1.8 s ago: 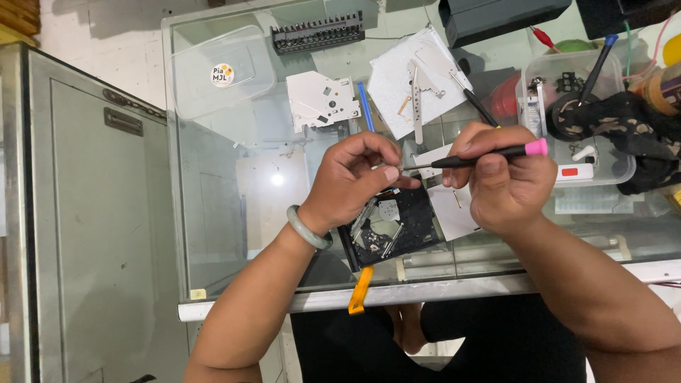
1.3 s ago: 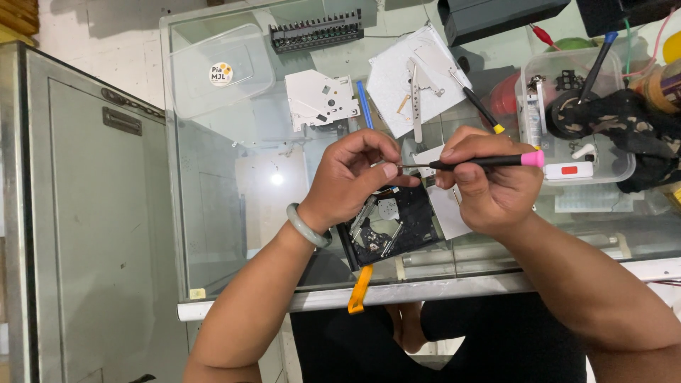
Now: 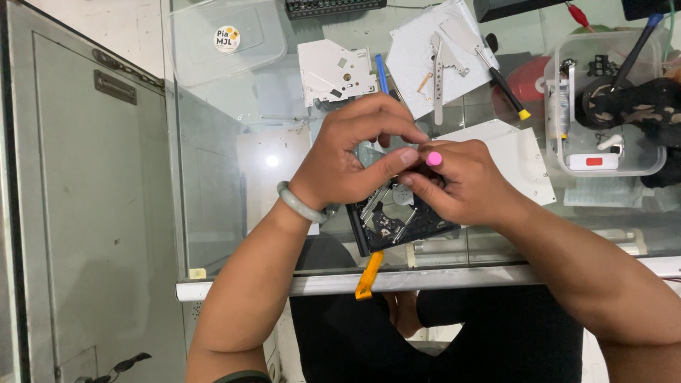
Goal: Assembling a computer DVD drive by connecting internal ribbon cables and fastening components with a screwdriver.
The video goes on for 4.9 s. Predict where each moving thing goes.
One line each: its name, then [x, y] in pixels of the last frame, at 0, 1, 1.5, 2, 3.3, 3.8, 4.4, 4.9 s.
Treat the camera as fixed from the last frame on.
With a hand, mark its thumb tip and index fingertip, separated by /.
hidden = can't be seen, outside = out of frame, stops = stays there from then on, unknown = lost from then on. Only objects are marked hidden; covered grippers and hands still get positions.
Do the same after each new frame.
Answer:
black precision screwdriver with pink cap: [428, 163] [462, 147] [461, 149] [452, 148] [421, 168] [417, 186] [408, 190] [410, 183]
open DVD drive with orange ribbon cable: [428, 211] [439, 199] [440, 200] [436, 203] [427, 211] [421, 218] stops
left hand: [418, 148]/[426, 141] [381, 184]/[386, 180] [381, 184]/[390, 186] [382, 187]/[395, 191] [384, 186]/[387, 186] [385, 186]/[387, 185] [387, 162]/[389, 166] [416, 194]/[433, 182]
right hand: [404, 171]/[406, 177] [468, 133]/[454, 146] [451, 139]/[438, 153] [436, 142]/[426, 156] [398, 168]/[397, 179] [394, 184]/[391, 192] [391, 188]/[387, 196] [403, 190]/[404, 183]

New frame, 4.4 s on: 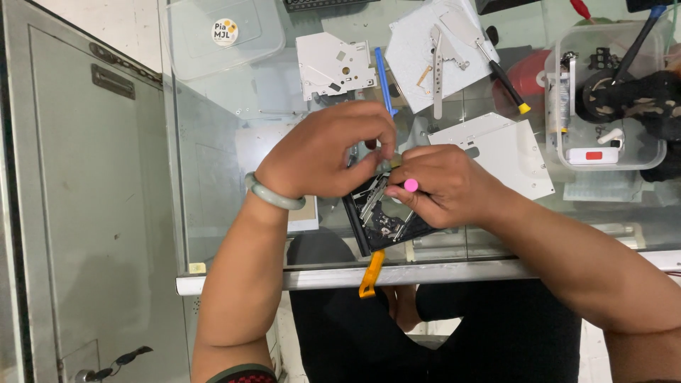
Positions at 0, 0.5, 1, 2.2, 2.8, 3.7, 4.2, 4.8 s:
black precision screwdriver with pink cap: [408, 184] [409, 177] [399, 182] [412, 184] hidden hidden [416, 165] [422, 155]
left hand: [386, 156]/[388, 159] [415, 188]/[432, 175] [419, 185]/[394, 178] [415, 188]/[416, 180] [403, 170]/[419, 179] [416, 194]/[423, 180] [394, 153]/[392, 152] [378, 181]/[388, 158]
right hand: [390, 182]/[386, 190] [402, 184]/[403, 178] [396, 187]/[406, 184] [391, 200]/[403, 188] [400, 187]/[398, 184] [383, 191]/[424, 180] [408, 173]/[396, 180] [405, 160]/[397, 172]

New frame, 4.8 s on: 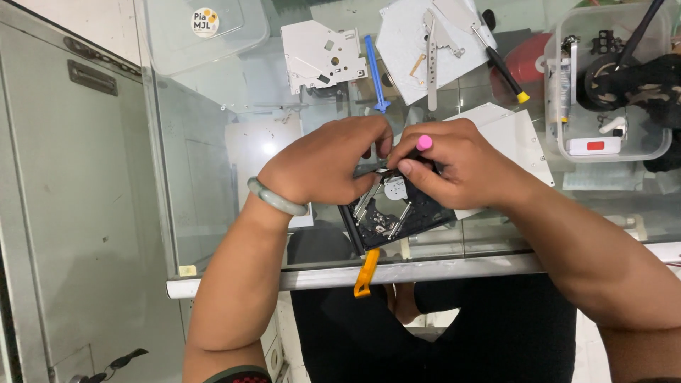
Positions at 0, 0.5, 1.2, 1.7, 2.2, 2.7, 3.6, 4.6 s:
black precision screwdriver with pink cap: [418, 150] [417, 156] [416, 168] [418, 172] [419, 173] [399, 186] [403, 166] hidden
open DVD drive with orange ribbon cable: [422, 200] [420, 203] [417, 208] [414, 205] [414, 206] [401, 217] [411, 216] [412, 228]
left hand: [373, 177]/[383, 153] [378, 179]/[385, 158] [379, 184]/[385, 160] [375, 174]/[381, 156] [377, 170]/[382, 156] [380, 172]/[382, 156] [385, 182]/[401, 145] [386, 170]/[359, 173]
right hand: [400, 156]/[393, 168] [402, 159]/[391, 170] [401, 166]/[387, 173] [403, 171]/[393, 174] [400, 172]/[390, 177] [387, 186]/[378, 185] [390, 177]/[383, 176] [379, 193]/[362, 173]

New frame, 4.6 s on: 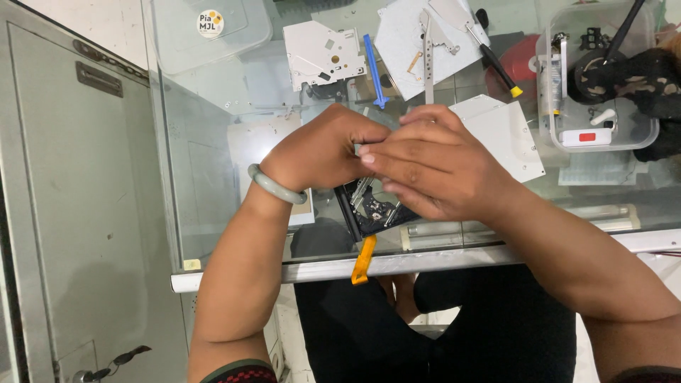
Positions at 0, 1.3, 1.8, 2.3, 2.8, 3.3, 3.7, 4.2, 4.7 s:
left hand: [387, 163]/[361, 166] [394, 169]/[411, 162] [401, 177]/[391, 144] [406, 172]/[379, 155] [398, 170]/[372, 156] [405, 174]/[369, 153] [391, 169]/[387, 162] [385, 165]/[389, 164] [388, 168]/[389, 168]
right hand: [380, 182]/[364, 163] [388, 171]/[386, 148] [389, 169]/[387, 146] [390, 155]/[388, 137] [387, 166]/[382, 146] [383, 168]/[378, 147] [386, 167]/[381, 146] [380, 171]/[378, 150] [380, 168]/[377, 148]

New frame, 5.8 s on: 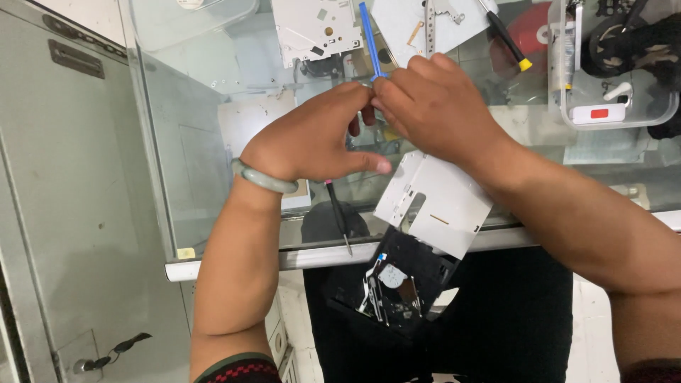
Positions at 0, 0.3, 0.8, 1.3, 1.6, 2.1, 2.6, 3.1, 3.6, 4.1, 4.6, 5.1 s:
black precision screwdriver with pink cap: [338, 213] [338, 213] [337, 246] [291, 235] [302, 262] [366, 84] [348, 61] [353, 63] [355, 40] [346, 13] [347, 8] outside
open DVD drive with orange ribbon cable: [419, 253] [419, 253] [419, 253] [429, 253] [432, 233] [461, 161] [415, 147] [419, 119] [419, 111] [401, 89] [400, 84] [402, 55]
left hand: [389, 172]/[371, 128] [340, 198]/[308, 136] [310, 224]/[310, 216] [271, 220]/[272, 213] [303, 223]/[280, 235] [341, 96]/[326, 101] [342, 96]/[334, 92] [393, 93]/[363, 100] [356, 123]/[349, 100] [356, 121]/[354, 97] [358, 122]/[356, 100] [350, 114]/[349, 102]
right hand: [387, 94]/[390, 95] [418, 40]/[439, 53] [416, 50]/[424, 56] [396, 212]/[380, 176] [393, 183]/[379, 156] [415, 94]/[411, 76] [389, 132]/[390, 128] [425, 88]/[421, 90] [399, 112]/[394, 114] [399, 123]/[388, 124] [400, 128]/[391, 127] [425, 88]/[426, 96]

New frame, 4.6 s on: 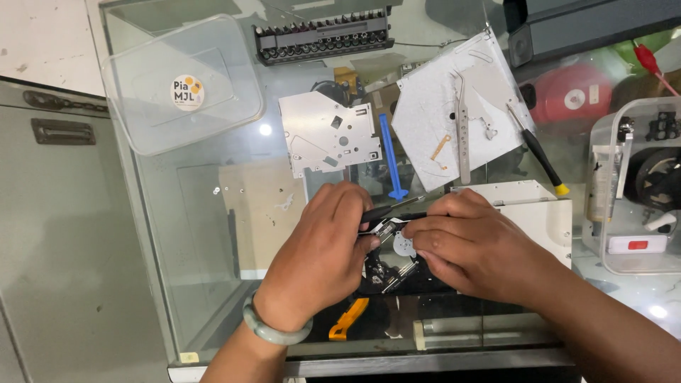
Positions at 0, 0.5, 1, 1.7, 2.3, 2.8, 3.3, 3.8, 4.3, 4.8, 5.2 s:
black precision screwdriver with pink cap: [375, 214] [382, 227] [347, 198] [342, 163] [347, 188] outside outside [173, 359] outside [263, 211] [295, 175]
open DVD drive with orange ribbon cable: [428, 266] [436, 251] [440, 251] [439, 239] [461, 298] outside outside outside [472, 367] [449, 351] [436, 289]
left hand: [372, 237]/[371, 219] [364, 234]/[364, 229] [356, 221]/[332, 208] [349, 219]/[325, 191] [366, 230]/[352, 215] outside outside [322, 331]/[243, 367] outside/[280, 375] [333, 246]/[301, 231] [344, 210]/[320, 202]
right hand: [419, 249]/[408, 245] [450, 225]/[449, 227] [463, 207]/[462, 217] [455, 179]/[450, 176] [511, 199]/[507, 187] outside [489, 255]/[484, 254] [522, 317]/[527, 308] [422, 251]/[424, 255] outside [448, 245]/[435, 250]

